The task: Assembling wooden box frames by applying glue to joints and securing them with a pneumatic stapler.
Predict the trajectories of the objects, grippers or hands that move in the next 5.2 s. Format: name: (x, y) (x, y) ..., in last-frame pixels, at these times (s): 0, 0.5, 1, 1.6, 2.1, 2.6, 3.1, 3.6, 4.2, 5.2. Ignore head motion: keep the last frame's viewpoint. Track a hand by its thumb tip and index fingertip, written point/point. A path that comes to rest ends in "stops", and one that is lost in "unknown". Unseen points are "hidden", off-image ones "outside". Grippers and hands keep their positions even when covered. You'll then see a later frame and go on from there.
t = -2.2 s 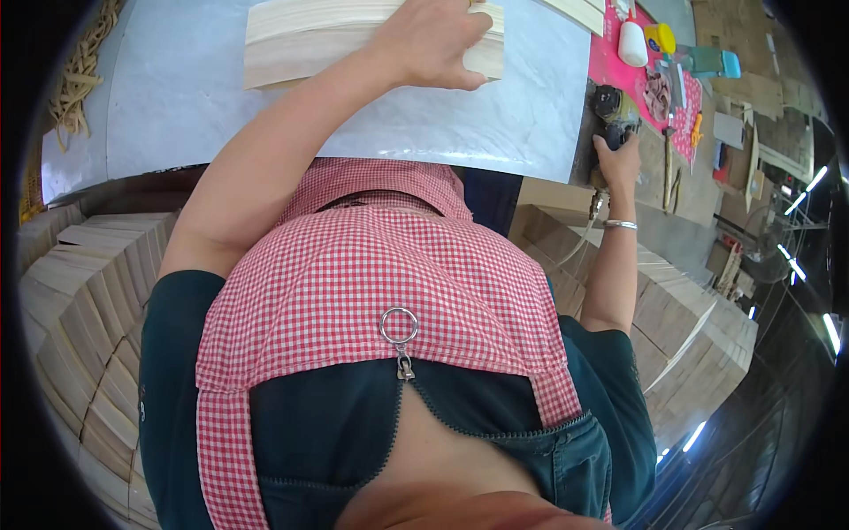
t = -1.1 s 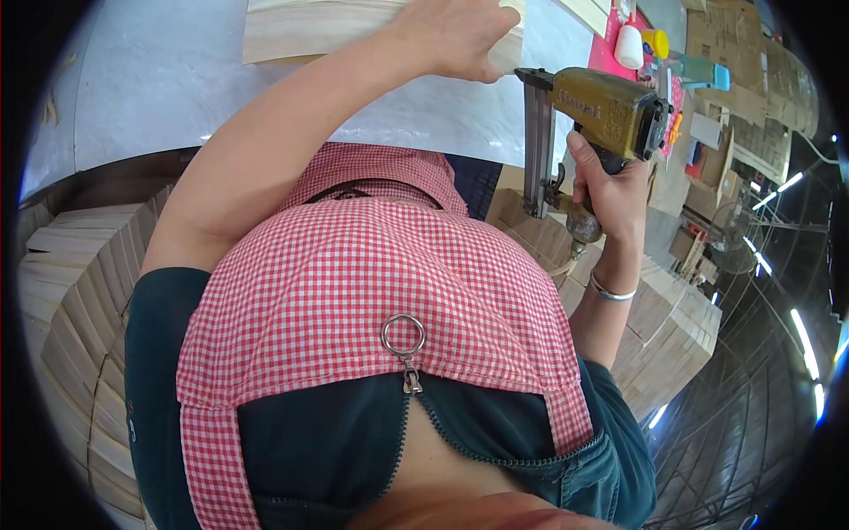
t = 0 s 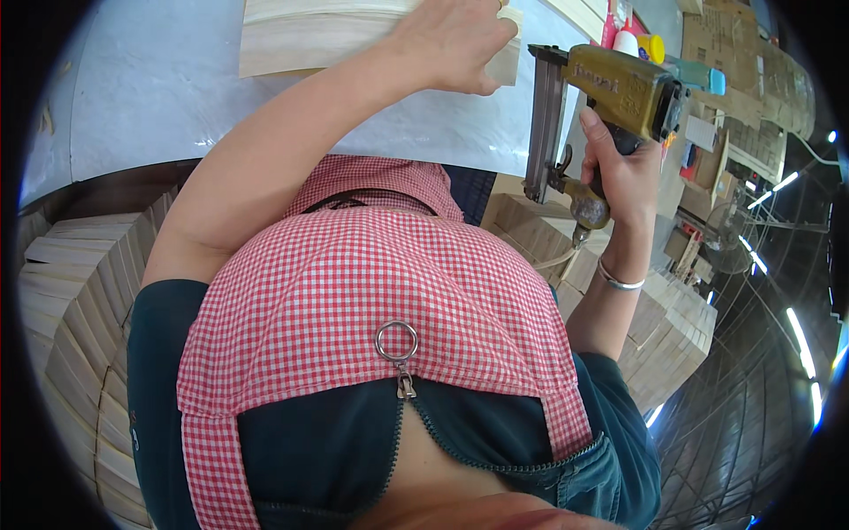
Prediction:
yellow pneumatic stapler: (606, 113) (598, 106) (596, 104) (604, 59) (613, 58) (601, 122) (584, 112) (583, 108) (585, 109) (514, 107)
wooden box with bottom panel: (375, 37) (375, 37) (376, 36) (379, 30) (378, 30) (410, 24) (429, 28) (420, 26) (444, 13) (416, 15)
left hand: (496, 74)/(488, 39) (498, 73)/(492, 42) (495, 69)/(491, 35) (484, 71)/(490, 28) (443, 61)/outside (323, 61)/outside (364, 67)/(355, 5) (372, 70)/outside outside (368, 68)/outside
right hand: (585, 116)/(591, 132) (577, 109)/(580, 116) (576, 105)/(583, 128) (585, 60)/(596, 87) (591, 64)/(601, 90) (580, 136)/(589, 134) (561, 125)/(568, 127) (559, 121)/(568, 121) (555, 123)/(568, 121) (484, 139)/(506, 125)

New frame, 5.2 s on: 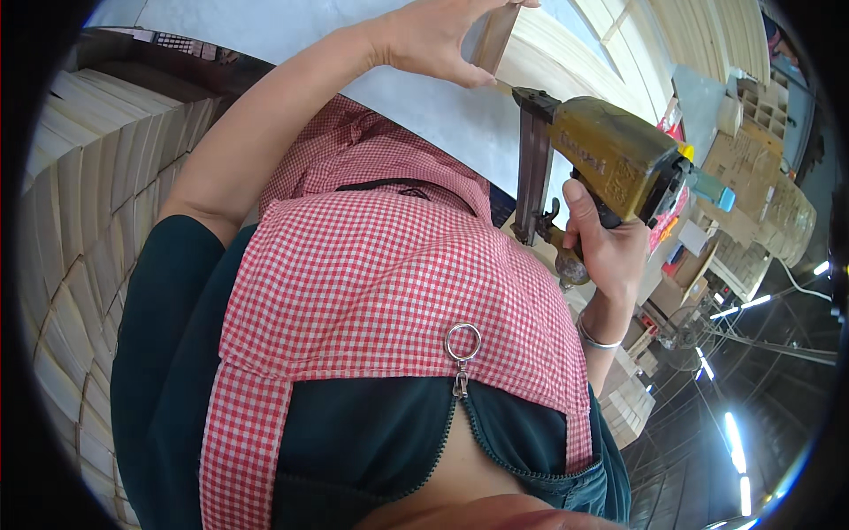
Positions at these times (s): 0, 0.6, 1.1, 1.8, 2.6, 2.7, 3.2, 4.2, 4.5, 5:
yellow pneumatic stapler: (597, 172) (590, 158) (603, 114) (640, 65) (642, 57) (648, 58) (687, 121) (684, 123) (671, 186) (619, 203)
wooden box with bottom panel: (557, 66) (557, 62) (550, 58) (550, 58) (550, 58) (550, 58) (570, 83) (573, 85) (568, 74) outside
left hand: (494, 85)/(533, 7) (492, 87)/(530, 12) (462, 76)/outside (414, 41)/outside (407, 44)/outside (410, 45)/(433, 0) (538, 95)/(560, 61) (545, 98)/(574, 73) (547, 88)/(575, 49) (228, 7)/outside
right hand: (568, 187)/(582, 182) (554, 175)/(570, 166) (570, 134)/(584, 132) (611, 93)/(618, 103) (613, 78)/(621, 91) (615, 76)/(622, 94) (662, 121)/(662, 145) (658, 127)/(660, 152) (648, 189)/(656, 189) (608, 207)/(626, 209)

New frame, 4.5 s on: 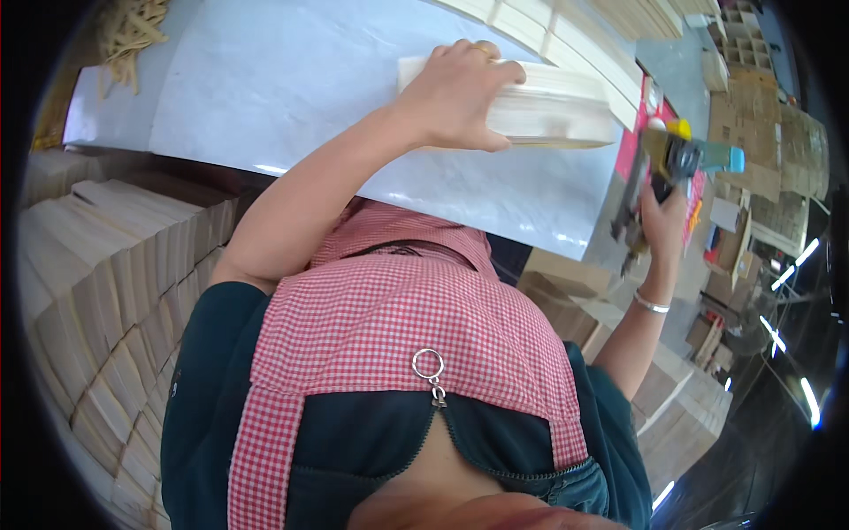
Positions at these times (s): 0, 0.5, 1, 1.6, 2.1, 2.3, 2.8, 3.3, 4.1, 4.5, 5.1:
yellow pneumatic stapler: (659, 172) (629, 208) (628, 217) stops
wooden box with bottom panel: (511, 103) (263, 81) (264, 95) (245, 82) hidden hidden hidden hidden hidden hidden hidden
foldable wooden frame strip: hidden (496, 29) (496, 29) (496, 29) (496, 29) (496, 29) (496, 29) (496, 29) (467, 5) (479, 7) (389, 78)
left hand: (495, 125)/(507, 77) (215, 133)/(209, 116) (288, 167)/(277, 126) (285, 170)/(287, 152) unknown
right hand: (643, 185)/(654, 182) (623, 216)/(643, 212) (470, 149)/(474, 127) (334, 113)/(335, 117) (364, 111)/(357, 109) (361, 105)/(353, 101) (364, 107)/(355, 101) (524, 65)/(531, 42) (610, 105)/(613, 92) (560, 92)/(559, 73) (398, 111)/(414, 98)

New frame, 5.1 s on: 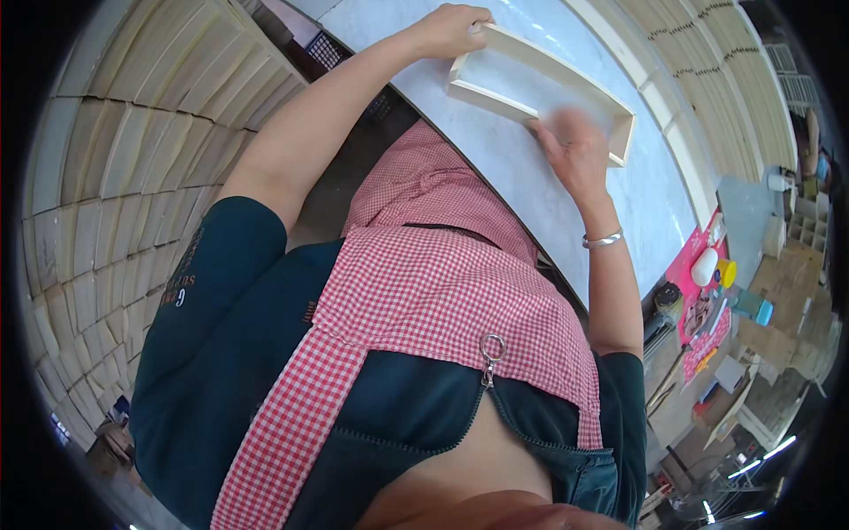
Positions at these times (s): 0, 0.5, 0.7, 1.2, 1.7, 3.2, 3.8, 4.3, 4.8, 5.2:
foldable wooden frame strip: (541, 95) (542, 91) (541, 83) (540, 75) (511, 68) (561, 126) (557, 127) (558, 125) (562, 129) (576, 128)
tan rubber band: hidden hidden hidden hidden outside (522, 98) hidden hidden hidden hidden
left hand: (477, 40)/(489, 30) (463, 79)/(483, 24) (456, 89)/(479, 18) (460, 102)/(476, 36) (459, 112)/(480, 44) (472, 115)/(495, 52) (450, 115)/(479, 49) (466, 93)/(470, 85) (449, 97)/(452, 88) (425, 75)/(430, 65)
right hand: (535, 123)/(552, 121) (538, 120)/(551, 114) (515, 114)/(513, 89) (468, 78)/(455, 63) outside (471, 154)/(476, 146) (624, 192)/(633, 163) (617, 192)/(627, 169) (617, 196)/(626, 170) (706, 238)/(719, 251)

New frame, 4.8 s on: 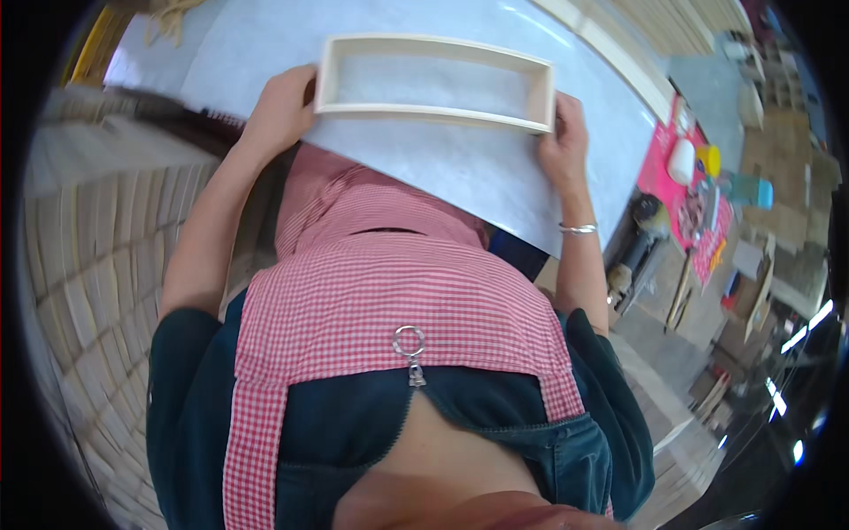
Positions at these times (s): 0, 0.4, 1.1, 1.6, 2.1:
white glue bottle with red nozzle: (682, 160) (682, 146) (690, 137) (439, 79) (429, 56)
left hand: (318, 102)/(320, 91) (276, 100)/(278, 87) (449, 114)/(469, 92) (453, 157)/(459, 122) (457, 160)/(459, 126)
right hand: (545, 121)/(543, 89) (672, 130)/(692, 140) (693, 144)/(700, 144) (435, 96)/(471, 50) (421, 72)/(459, 26)

